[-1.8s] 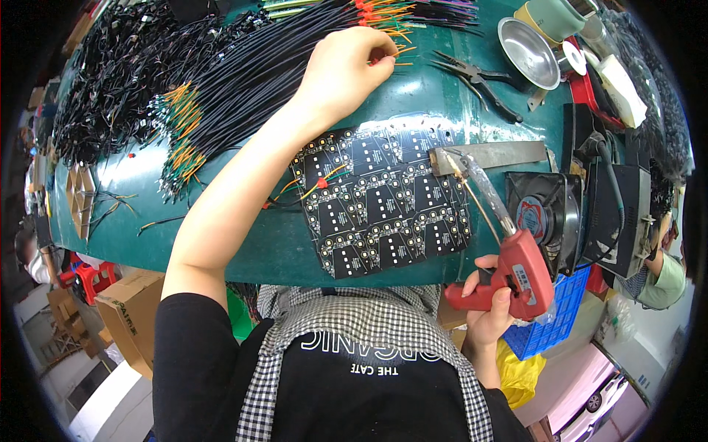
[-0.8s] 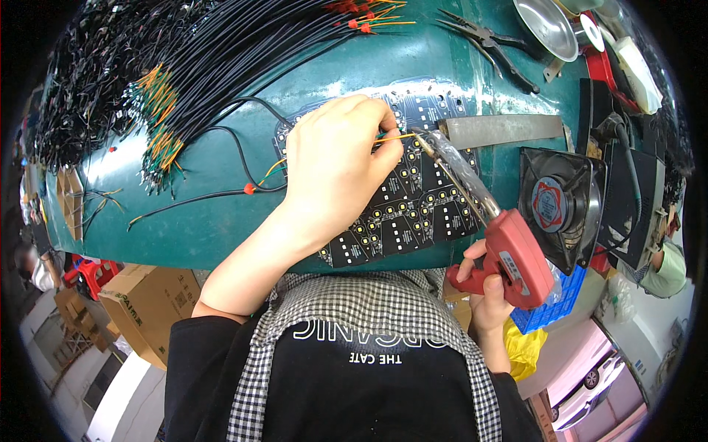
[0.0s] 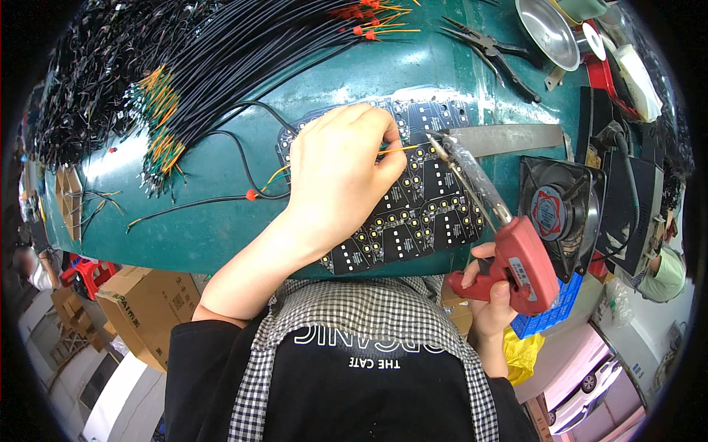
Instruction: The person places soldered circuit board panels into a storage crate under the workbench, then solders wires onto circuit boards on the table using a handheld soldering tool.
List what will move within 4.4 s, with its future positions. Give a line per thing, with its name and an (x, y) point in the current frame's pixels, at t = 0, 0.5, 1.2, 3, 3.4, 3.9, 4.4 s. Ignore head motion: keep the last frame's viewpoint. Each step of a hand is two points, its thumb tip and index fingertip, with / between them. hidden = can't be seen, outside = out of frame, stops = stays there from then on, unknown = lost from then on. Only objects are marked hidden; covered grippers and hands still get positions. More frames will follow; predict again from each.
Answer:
red soldering gun: (517, 243) (517, 240) (507, 237) (527, 272) (475, 288) (452, 292) (451, 291)
left hand: (392, 150)/(381, 144) (386, 135)/(388, 126) (387, 143)/(378, 140) unknown
right hand: (497, 287)/(500, 229) (499, 286)/(501, 224) (487, 283)/(484, 233) (505, 315)/(519, 255) (454, 338)/(457, 271) (427, 339)/(437, 273) (419, 332)/(435, 273)

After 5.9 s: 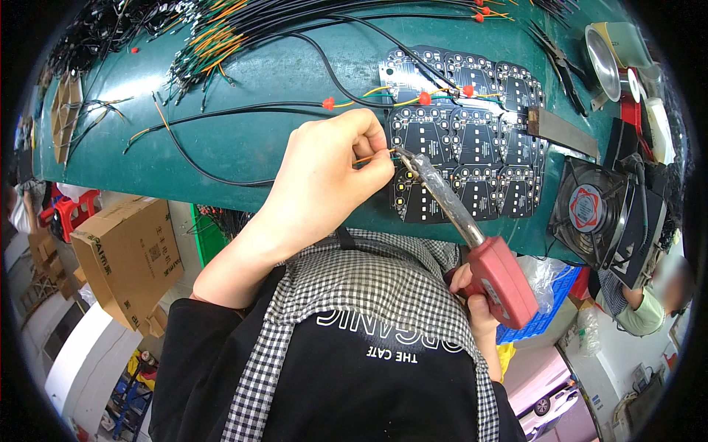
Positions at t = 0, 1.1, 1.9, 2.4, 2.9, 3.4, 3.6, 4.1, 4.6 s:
red soldering gun: (492, 261) (559, 273) (530, 270) (513, 264) (507, 264) (515, 265) (508, 260) (521, 265) (508, 265)
left hand: (382, 161)/(373, 153) (490, 20)/(483, 11) (408, 177)/(444, 152) (422, 164)/(431, 155) (421, 166)/(433, 154) (418, 170)/(434, 153) (415, 171)/(433, 151) (417, 170)/(436, 151) (420, 173)/(436, 158)
right hand: (454, 302)/(472, 245) (540, 304)/(550, 257) (510, 313)/(506, 251) (484, 303)/(493, 245) (475, 300)/(489, 248) (489, 302)/(494, 245) (477, 298)/(491, 244) (503, 306)/(500, 244) (476, 303)/(488, 249)

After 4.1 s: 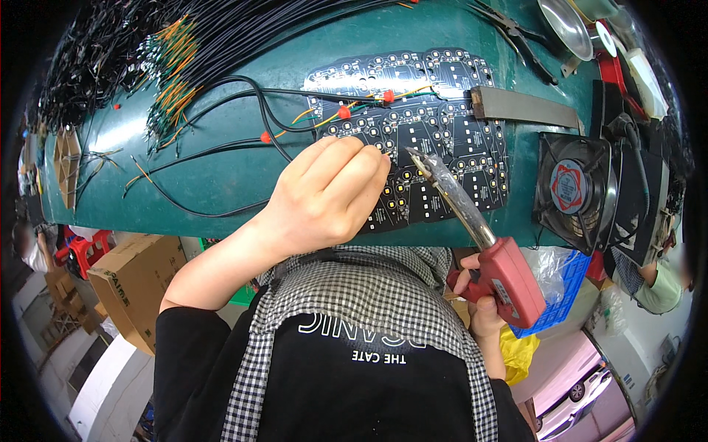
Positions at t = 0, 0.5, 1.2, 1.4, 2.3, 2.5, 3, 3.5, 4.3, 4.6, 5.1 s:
red soldering gun: (502, 261) (492, 262) (524, 254) (526, 254) (542, 265) (541, 264) (527, 264) (518, 264) (528, 264) (524, 262) (515, 259)
black cable with red grommet: hidden hidden hidden hidden (444, 35) (334, 74) (334, 109) (334, 113) (333, 105) stops
left hand: (365, 181)/(377, 159) (368, 183)/(377, 166) (382, 99)/(386, 74) (372, 9)/outside (450, 47)/(444, 40) (446, 138)/(449, 123) (421, 175)/(439, 155) (417, 176)/(431, 158) (419, 175)/(440, 158) (420, 162)/(427, 154) (421, 161)/(421, 154)
right hand: (481, 307)/(480, 241) (457, 306)/(472, 247) (506, 296)/(505, 237) (509, 295)/(506, 239) (524, 305)/(521, 251) (523, 303)/(519, 249) (510, 303)/(507, 246) (503, 302)/(492, 251) (508, 304)/(503, 246) (506, 302)/(498, 246) (494, 299)/(492, 246)

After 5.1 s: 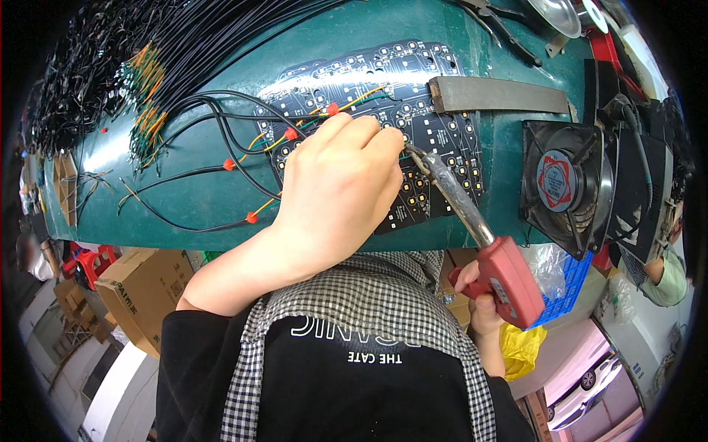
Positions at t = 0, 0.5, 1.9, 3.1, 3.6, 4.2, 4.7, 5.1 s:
red soldering gun: (501, 260) (529, 260) (463, 298) (463, 293) (465, 293) (459, 294) (486, 286) (506, 281)
left hand: (385, 164)/(383, 157) (389, 148)/(385, 140) (297, 248)/(303, 232) (305, 244)/(311, 231) (314, 245)/(305, 243) (318, 244)/(310, 238) (308, 228)/(295, 221) outside
right hand: (477, 304)/(478, 245) (508, 306)/(505, 241) (441, 343)/(439, 285) (428, 335)/(445, 282) (435, 334)/(445, 283) (431, 334)/(445, 283) (468, 336)/(468, 268) (488, 326)/(494, 261)

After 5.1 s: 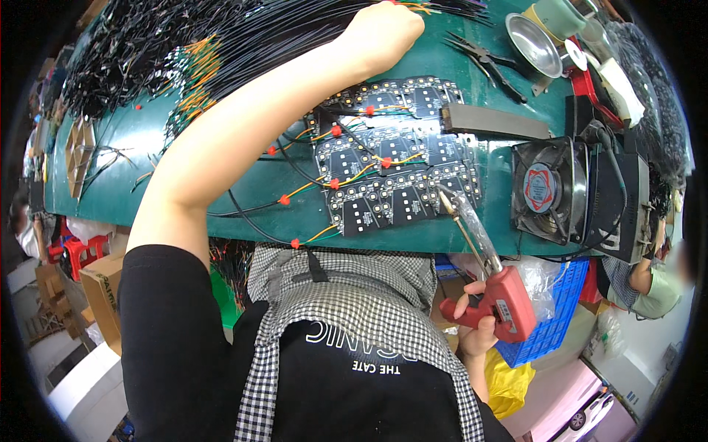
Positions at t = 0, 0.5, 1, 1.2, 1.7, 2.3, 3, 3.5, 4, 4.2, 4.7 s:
red soldering gun: (501, 285) (515, 292) (477, 301) (478, 300) (471, 299) (481, 300) (480, 302) (480, 300) (501, 287) stops
black cable with red grommet: hidden (303, 100) (265, 181) (264, 182) (263, 181) (267, 183) (276, 184) stops
left hand: (400, 34)/(397, 34) (394, 153)/(412, 131) (360, 235)/(370, 223) (356, 236)/(368, 221) (362, 232)/(367, 224) (362, 236)/(372, 223) (365, 243)/(382, 225) (366, 239)/(375, 227) (371, 53)/(379, 40) (365, 24)/(363, 25) (410, 50)/(417, 39)
right hand: (488, 324)/(488, 272) (499, 332)/(491, 281) (449, 335)/(461, 291) (450, 338)/(462, 290) (438, 337)/(457, 289) (458, 338)/(464, 286) (454, 340)/(463, 293) (457, 339)/(461, 294) (488, 327)/(480, 278) (486, 328)/(482, 279) (488, 328)/(488, 279)

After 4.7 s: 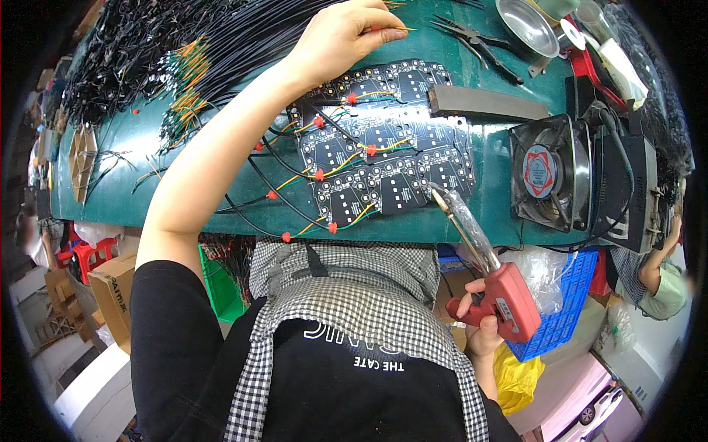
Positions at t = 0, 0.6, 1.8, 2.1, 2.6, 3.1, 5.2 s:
red soldering gun: (503, 283) (506, 290) (502, 298) (503, 294) (498, 295) (512, 294) (579, 281)
black circuit board panel: (385, 139) (385, 139) (385, 139) (385, 139) (385, 139) (385, 139) (91, 149)
black cable with red grommet: (282, 53) (294, 165) (299, 167) (300, 165) (301, 166) (304, 167) hidden
left hand: (393, 36)/(400, 24) (378, 223)/(403, 202) (390, 218)/(412, 202) (399, 213)/(416, 194) (394, 210)/(413, 195) (395, 211)/(415, 197) (32, 190)/(29, 168)
right hand: (488, 322)/(488, 270) (489, 333)/(481, 283) (471, 325)/(474, 292) (484, 331)/(476, 286) (467, 326)/(478, 285) (489, 333)/(489, 283) (547, 324)/(570, 260)

